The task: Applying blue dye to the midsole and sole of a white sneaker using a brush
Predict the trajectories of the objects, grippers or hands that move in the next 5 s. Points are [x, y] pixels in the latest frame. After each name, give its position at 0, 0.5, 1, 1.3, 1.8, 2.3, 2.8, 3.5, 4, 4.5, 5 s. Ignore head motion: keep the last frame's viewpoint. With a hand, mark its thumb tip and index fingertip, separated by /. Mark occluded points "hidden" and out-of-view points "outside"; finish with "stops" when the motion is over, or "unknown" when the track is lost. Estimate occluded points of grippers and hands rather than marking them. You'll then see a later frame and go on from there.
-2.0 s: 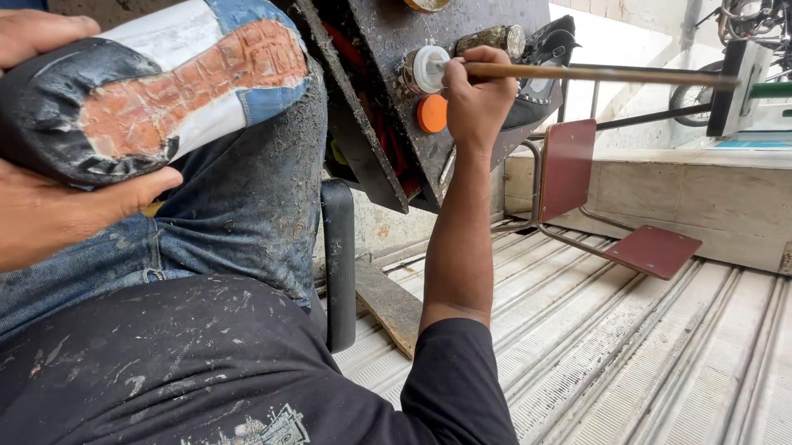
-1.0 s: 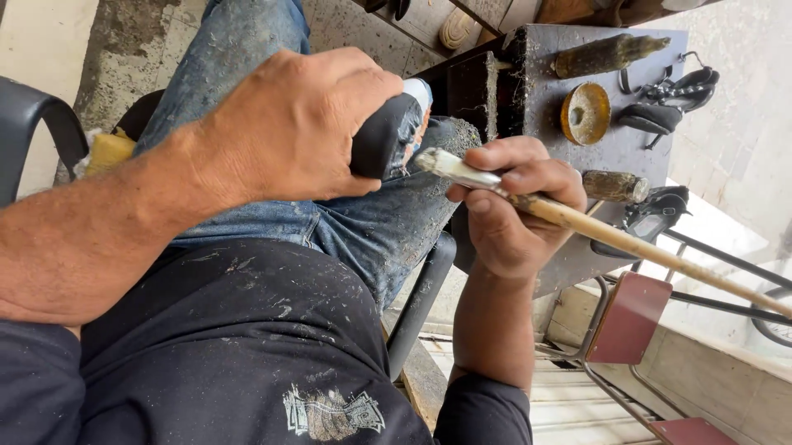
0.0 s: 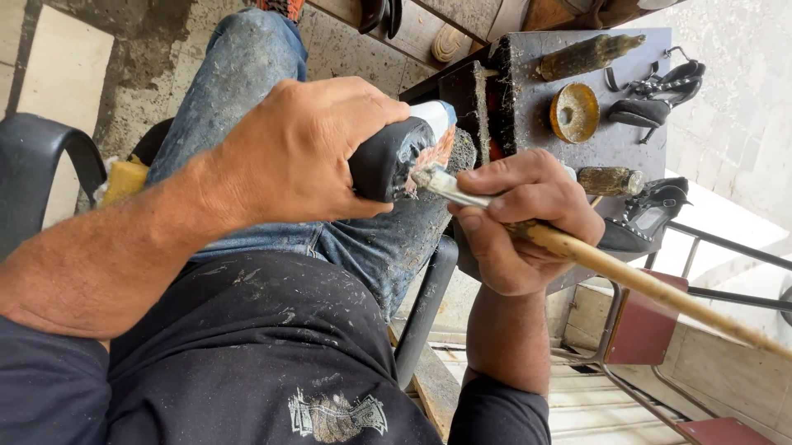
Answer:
white, blue and black sneaker: [408, 148] [427, 115] [425, 139] [432, 163] [448, 221] [437, 241] [435, 239] [448, 223] [448, 212] stops
long wooden-handled brush: [604, 265] [626, 230] [618, 259] [631, 303] [682, 283] [613, 259] [583, 215] [591, 248] [597, 279] [590, 279] [591, 287]
left hand: [401, 186]/[415, 121] [421, 170]/[420, 109] [425, 174]/[427, 116] [431, 188]/[444, 150] [414, 249]/[437, 198] [424, 236]/[437, 215] [425, 238]/[434, 215] [432, 241]/[440, 211] [437, 224]/[459, 200] [428, 228]/[456, 206] [429, 227]/[444, 209]
right hand: [468, 207]/[492, 210] [499, 187]/[528, 192] [480, 209]/[516, 211] [492, 235]/[528, 240] [562, 246]/[584, 254] [502, 225]/[512, 225] [480, 205]/[489, 205] [497, 226]/[506, 225] [490, 227]/[500, 229] [487, 229]/[497, 233] [478, 226]/[489, 231]

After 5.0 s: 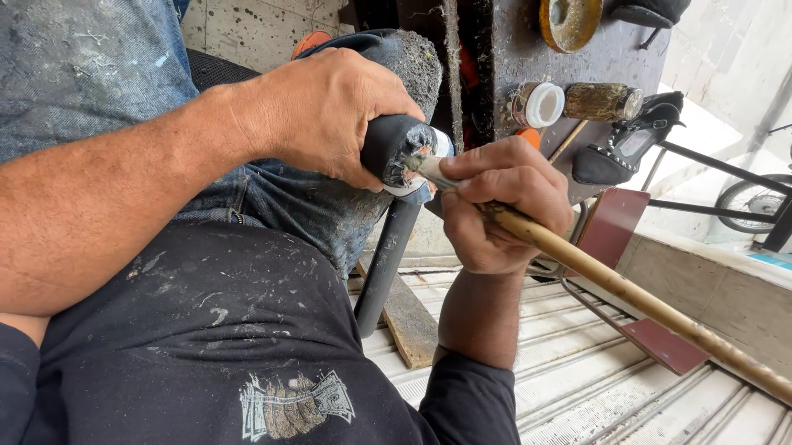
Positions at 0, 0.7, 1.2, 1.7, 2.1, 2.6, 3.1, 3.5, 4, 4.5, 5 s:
white, blue and black sneaker: [406, 153] [405, 147] [406, 157] [408, 167] [410, 167] [408, 161] [407, 155] [405, 155] [401, 159] [372, 133] [388, 142]
long wooden-handled brush: [601, 274] [598, 251] [595, 260] [602, 237] [598, 240] [595, 270] [594, 272] [587, 285] [596, 247] [717, 198] [696, 167]
left hand: [384, 178]/[403, 152] [401, 176]/[393, 136] [401, 177]/[412, 138] [410, 185]/[416, 139] [413, 183]/[418, 141] [406, 182]/[418, 139] [396, 188]/[413, 128] [393, 178]/[412, 137] [395, 183]/[410, 129] [341, 109]/[387, 27] [400, 33]/[415, 37]
right hand: [450, 184]/[465, 192] [467, 170]/[487, 180] [474, 176]/[492, 189] [483, 166]/[502, 180] [468, 186]/[507, 187] [472, 204]/[505, 209] [449, 198]/[473, 208] [435, 191]/[456, 205] [453, 164]/[483, 176] [600, 135]/[606, 133] [581, 109]/[593, 116]

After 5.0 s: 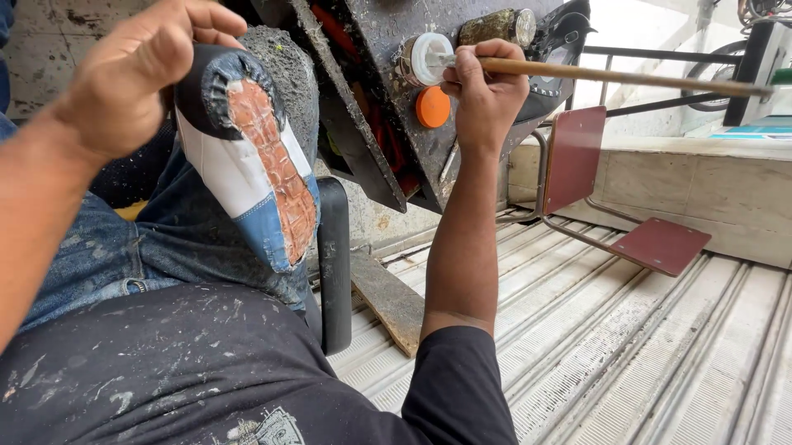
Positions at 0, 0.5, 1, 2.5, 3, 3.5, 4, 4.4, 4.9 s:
white, blue and black sneaker: [247, 158] [268, 152] [271, 151] [274, 157] [270, 158] [270, 158] [271, 159] [270, 154] [275, 159]
long wooden-handled brush: [594, 74] [528, 108] [496, 108] [462, 94] [486, 56] [507, 54] [490, 50] [463, 62] [437, 23]
left hand: [178, 40]/[238, 32] outside/[259, 46] outside/[240, 27] outside/[247, 43] outside/[232, 37] outside/[236, 43] outside/[234, 41] outside/[237, 42] outside/[243, 43]
right hand: [463, 50]/[477, 53] [503, 63]/[488, 85] [332, 85]/[353, 66] [295, 79]/[311, 86] [335, 41]/[356, 34] [350, 38]/[366, 38] [320, 34]/[341, 31] [294, 78]/[312, 80] [287, 83]/[312, 78]

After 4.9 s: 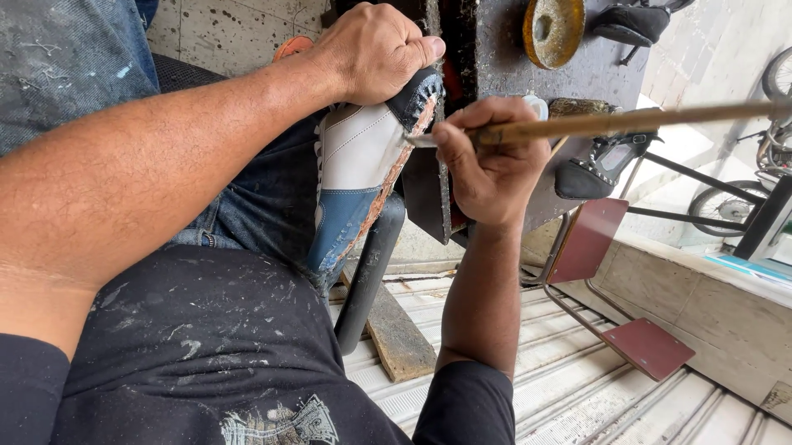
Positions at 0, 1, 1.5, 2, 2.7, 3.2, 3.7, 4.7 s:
white, blue and black sneaker: [369, 169] [366, 166] [368, 162] [370, 161] [366, 164] [366, 166] [364, 167] [373, 150]
long wooden-handled brush: [599, 124] [623, 183] [610, 212] [622, 174] [611, 123] [595, 114] [599, 127] [698, 254]
left hand: [441, 44]/[387, 66] [435, 40]/[382, 71] [425, 38]/[367, 62] [425, 38]/[372, 63] [431, 41]/[376, 66] [431, 40]/[377, 61] [428, 41]/[375, 67] [409, 88]/[415, 81]
right hand: [440, 122]/[466, 126] [500, 106]/[519, 111] [495, 125]/[507, 138] [504, 107]/[516, 121] [471, 89]/[498, 92] [439, 106]/[470, 106] [447, 112]/[473, 112] [589, 180]/[586, 172]

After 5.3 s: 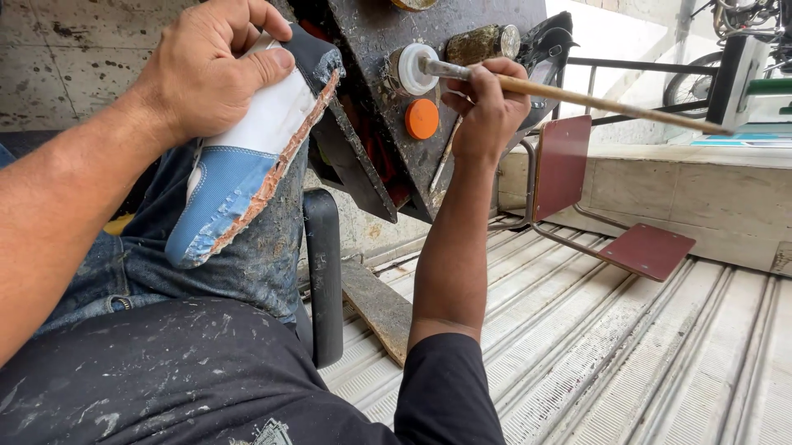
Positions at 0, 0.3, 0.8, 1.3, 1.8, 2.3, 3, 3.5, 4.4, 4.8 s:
long wooden-handled brush: [569, 96] [514, 98] [457, 149] [479, 143] [463, 148] [449, 193] [459, 182] [472, 141] [475, 127] [446, 179]
left hand: [287, 62]/[283, 45] [284, 51]/[285, 45] [285, 49]/[286, 44] [285, 49]/[287, 48] [280, 47]/[283, 42] stops
right hand: [477, 69]/[482, 69] [480, 71]/[473, 78] [354, 136]/[371, 123] [343, 104]/[367, 99] [322, 112]/[347, 113] [301, 155]/[328, 154] [315, 145]/[332, 144] [328, 112]/[346, 117] [321, 105]/[342, 106] [294, 165]/[315, 168]

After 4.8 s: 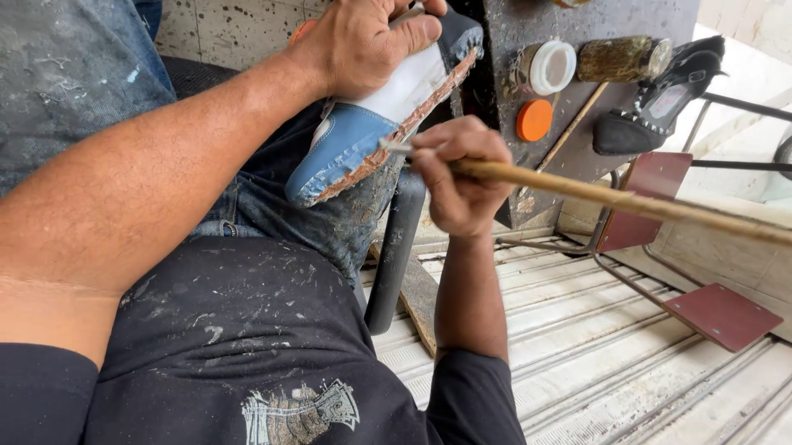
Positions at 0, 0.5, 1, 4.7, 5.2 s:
white, blue and black sneaker: [384, 108] [388, 88] [393, 96] hidden hidden
long wooden-handled brush: [588, 193] [723, 213] [749, 122] [548, 175] [572, 206]
left hand: [435, 24]/[440, 13] [433, 13]/[383, 35] [429, 12]/outside unknown
right hand: [431, 143]/[451, 151] [584, 119]/[599, 126] [575, 80]/[591, 79] [395, 147]/[427, 144] [425, 136]/[447, 140]

